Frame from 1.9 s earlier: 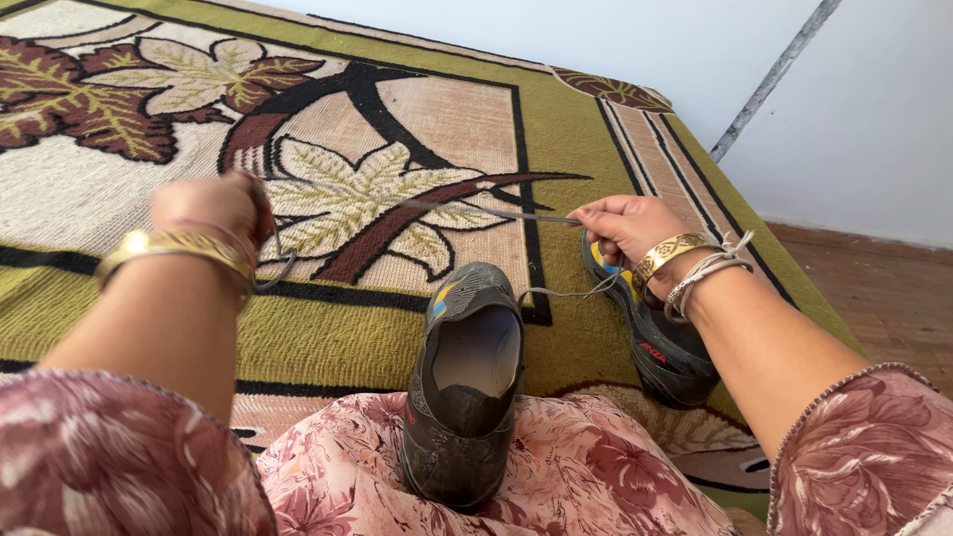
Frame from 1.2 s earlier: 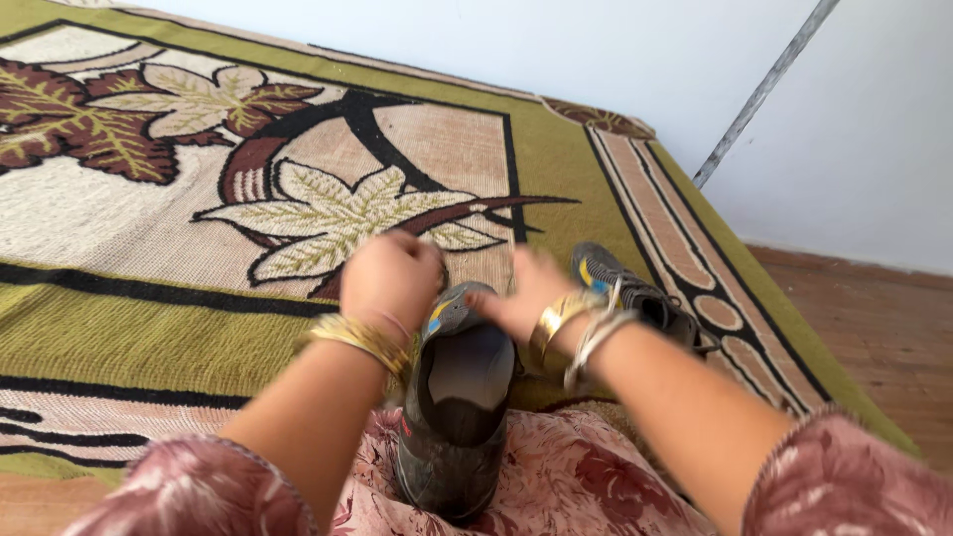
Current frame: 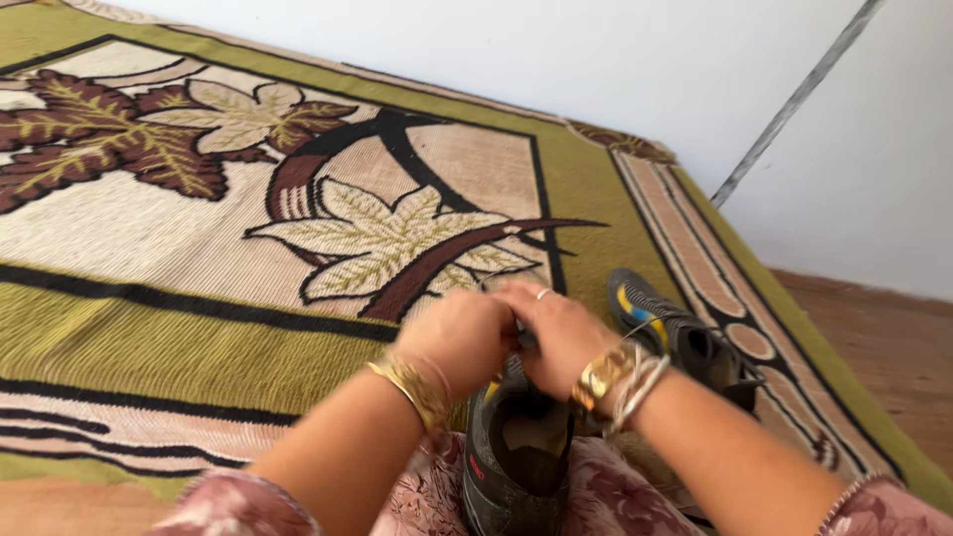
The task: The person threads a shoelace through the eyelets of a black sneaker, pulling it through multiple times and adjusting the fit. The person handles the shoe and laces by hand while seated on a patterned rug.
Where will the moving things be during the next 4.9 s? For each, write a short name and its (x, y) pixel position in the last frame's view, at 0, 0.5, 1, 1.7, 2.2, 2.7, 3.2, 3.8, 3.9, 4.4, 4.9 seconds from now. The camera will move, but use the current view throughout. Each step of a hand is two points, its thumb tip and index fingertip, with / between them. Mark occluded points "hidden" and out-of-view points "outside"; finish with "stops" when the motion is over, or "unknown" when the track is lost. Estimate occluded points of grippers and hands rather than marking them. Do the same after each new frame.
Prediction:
black sneaker with yellow and blue stripe: (517, 417) (497, 430) (497, 430) (508, 443) (504, 439) (501, 441) (496, 443) (485, 396) (494, 404) (519, 386) (537, 423)
gray shoelace: (490, 295) (595, 219) (575, 324) (552, 296) (564, 303) (551, 297) (549, 300) (568, 316) (568, 316) (568, 316) (557, 314)
left hand: (512, 342)/(506, 341) (470, 171)/(454, 161) (571, 228)/(561, 233) (523, 443)/(489, 323) (501, 387)/(468, 344) (545, 381)/(462, 349) (532, 376)/(466, 349) (470, 332)/(448, 301) (457, 360)/(441, 347) (520, 324)/(506, 293) (543, 404)/(535, 339)
right hand: (525, 341)/(492, 302) (675, 159)/(665, 158) (564, 252)/(545, 261) (532, 348)/(564, 362) (543, 426)/(566, 394) (562, 340)/(555, 352) (554, 346)/(550, 359) (519, 408)/(540, 380) (511, 421)/(534, 394) (525, 402)/(515, 422) (578, 345)/(573, 338)

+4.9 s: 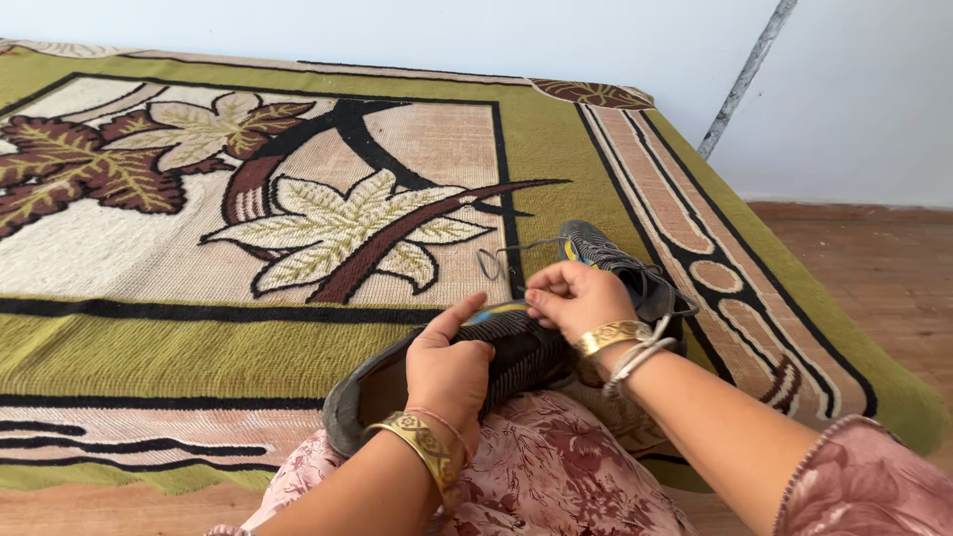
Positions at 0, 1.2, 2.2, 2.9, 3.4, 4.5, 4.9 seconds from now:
black sneaker with yellow and blue stripe: (484, 365) (496, 374) (497, 368) (488, 325) (446, 371) stops
gray shoelace: (496, 262) (504, 267) (503, 266) (501, 265) (568, 280) (465, 261) (483, 262)
left hand: (491, 348)/(485, 291) (491, 348)/(506, 305) (491, 343)/(504, 302) (479, 320)/(462, 313) (510, 286)/(487, 278) (380, 133)/(372, 144) (342, 116)/(325, 161)
right hand: (531, 295)/(527, 289) (548, 331)/(554, 330) (540, 336)/(548, 338) (520, 291)/(525, 285) (537, 214)/(535, 213) (503, 209)/(511, 239) (526, 199)/(534, 232)

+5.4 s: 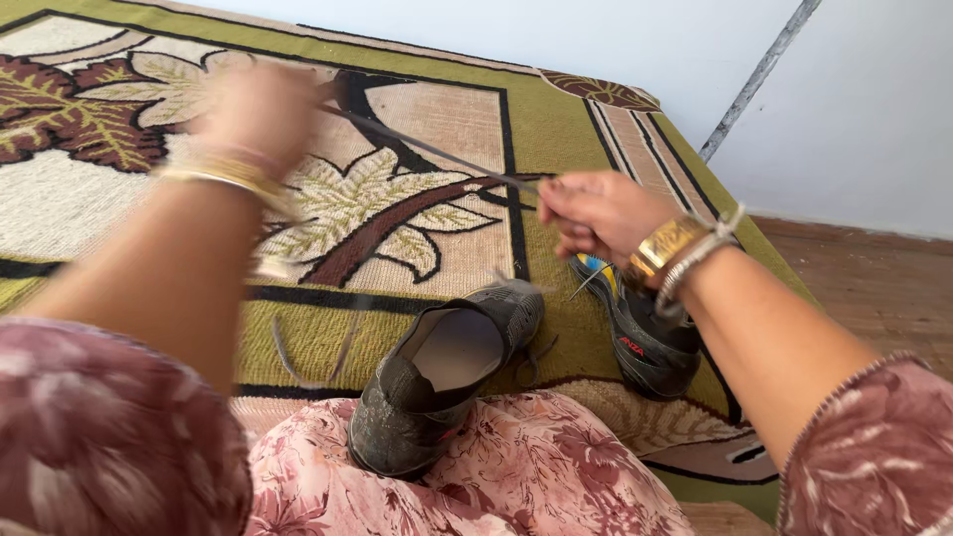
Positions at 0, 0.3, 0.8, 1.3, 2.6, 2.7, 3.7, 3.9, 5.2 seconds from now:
black sneaker with yellow and blue stripe: (445, 372) (445, 372) (445, 372) (445, 372) (465, 333) (468, 328) (509, 373) (504, 376) (501, 379)
gray shoelace: (424, 147) (421, 233) (395, 147) (205, 302) (229, 309) (213, 310) (197, 342) (180, 345) (230, 335)
left hand: (291, 108)/(286, 114) (349, 131)/(345, 114) (265, 68)/(242, 92) (536, 163)/(502, 203) (439, 239)/(407, 231) (441, 235)/(403, 223) (479, 283)/(479, 276) (479, 282)/(469, 276) (465, 280)/(461, 272)
right hand: (540, 190)/(548, 226) (522, 192)/(529, 225) (575, 212)/(576, 239) (539, 216)/(544, 237) (495, 362)/(493, 266) (485, 359)/(494, 259) (542, 292)/(600, 247) (538, 294)/(601, 246) (525, 300)/(594, 235)

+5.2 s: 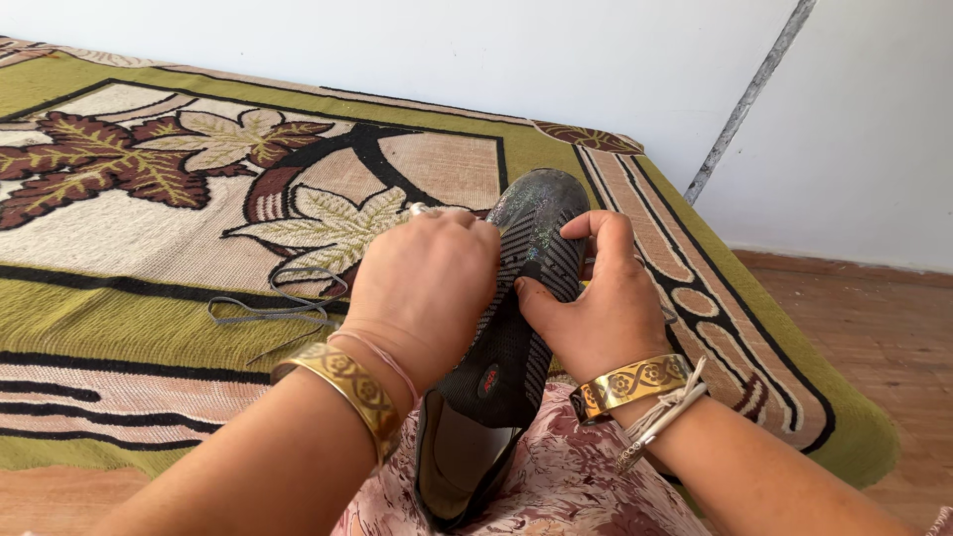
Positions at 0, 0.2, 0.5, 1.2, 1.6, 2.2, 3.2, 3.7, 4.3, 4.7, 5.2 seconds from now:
black sneaker with yellow and blue stripe: (503, 345) (503, 347) (497, 344) (489, 343) (493, 342) (497, 340) (487, 345) (490, 341) (482, 342) stops
gray shoelace: (283, 310) (285, 310) (263, 309) (281, 308) (284, 310) (286, 311) (285, 310) (282, 308) (231, 307) (267, 313) (282, 309)
left hand: (473, 269)/(469, 263) (480, 267)/(469, 266) (477, 264)/(466, 277) (479, 258)/(484, 268) (471, 260)/(482, 262) (471, 257)/(476, 259) (460, 260)/(469, 260) (455, 257)/(463, 256) (456, 261)/(453, 266) (446, 262)/(456, 261) (442, 267)/(458, 264)
right hand: (523, 285)/(578, 231) (524, 285)/(576, 231) (521, 284)/(570, 228) (514, 285)/(557, 232) (515, 267)/(523, 242) (511, 250)/(551, 216) (495, 247)/(551, 225) (495, 260)/(497, 231) (488, 271)/(497, 232) (486, 267)/(494, 231) (505, 260)/(497, 236)

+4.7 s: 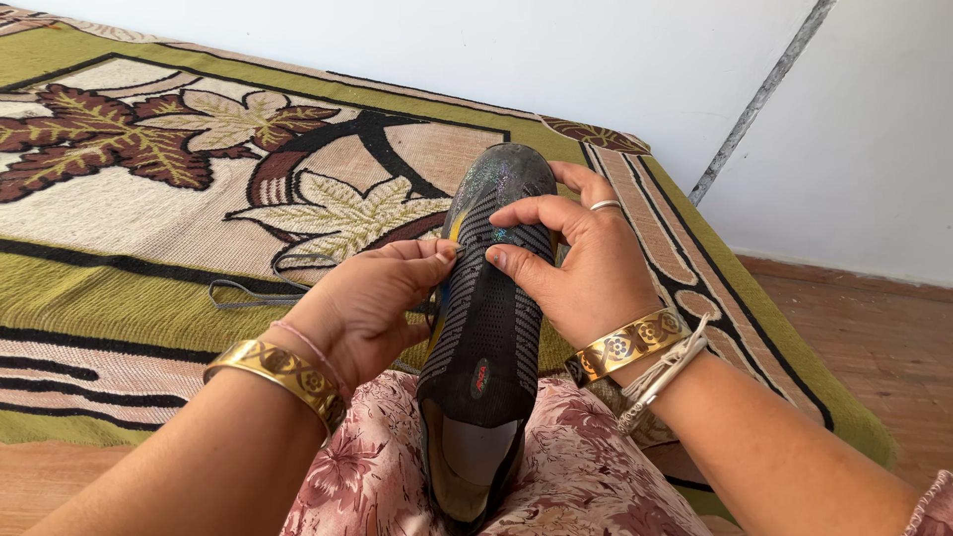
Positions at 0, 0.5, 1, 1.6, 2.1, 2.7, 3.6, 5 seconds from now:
black sneaker with yellow and blue stripe: (484, 335) (482, 332) (481, 333) (484, 337) (481, 334) (477, 329) (523, 272) (512, 279)
gray shoelace: (271, 298) (285, 295) (287, 295) (283, 295) (243, 297) (282, 293) (298, 299) (267, 296)
left hand: (453, 253)/(463, 253) (448, 259)/(464, 256) (447, 256)/(461, 251) (452, 253)/(466, 253) (448, 250)/(455, 256) (442, 249)/(459, 249) (484, 235)/(488, 237) (477, 242)/(482, 242)
right hand: (493, 260)/(502, 224) (512, 254)/(505, 229) (494, 247)/(501, 230) (496, 255)/(500, 234) (493, 254)/(500, 226) (501, 249)/(499, 228) (526, 231)/(540, 210) (518, 244)/(546, 222)

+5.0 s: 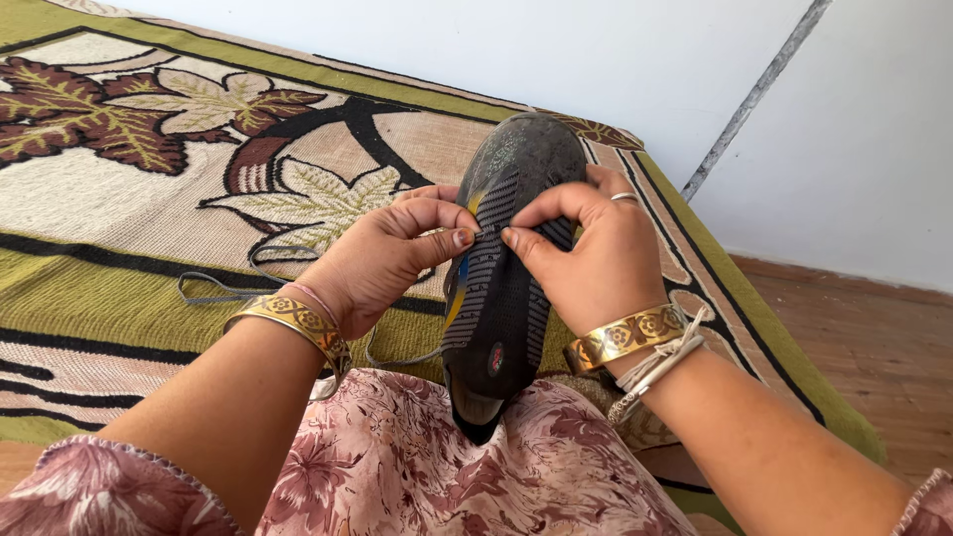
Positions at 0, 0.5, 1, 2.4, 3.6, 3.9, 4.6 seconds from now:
gray shoelace: (246, 290) (372, 340) (373, 341) (269, 286) (261, 287) (238, 290) (221, 291)
left hand: (468, 239)/(473, 238) (467, 240)/(475, 235) (471, 241)/(472, 236) (479, 238)/(468, 199) (461, 224)/(437, 217) (462, 228)/(443, 223) (465, 240)/(441, 233)
right hand: (510, 242)/(540, 220) (512, 229)/(545, 202) (507, 232)/(541, 208) (520, 237)/(525, 215) (513, 226)/(528, 223) (504, 231)/(526, 225) (499, 234)/(517, 218)

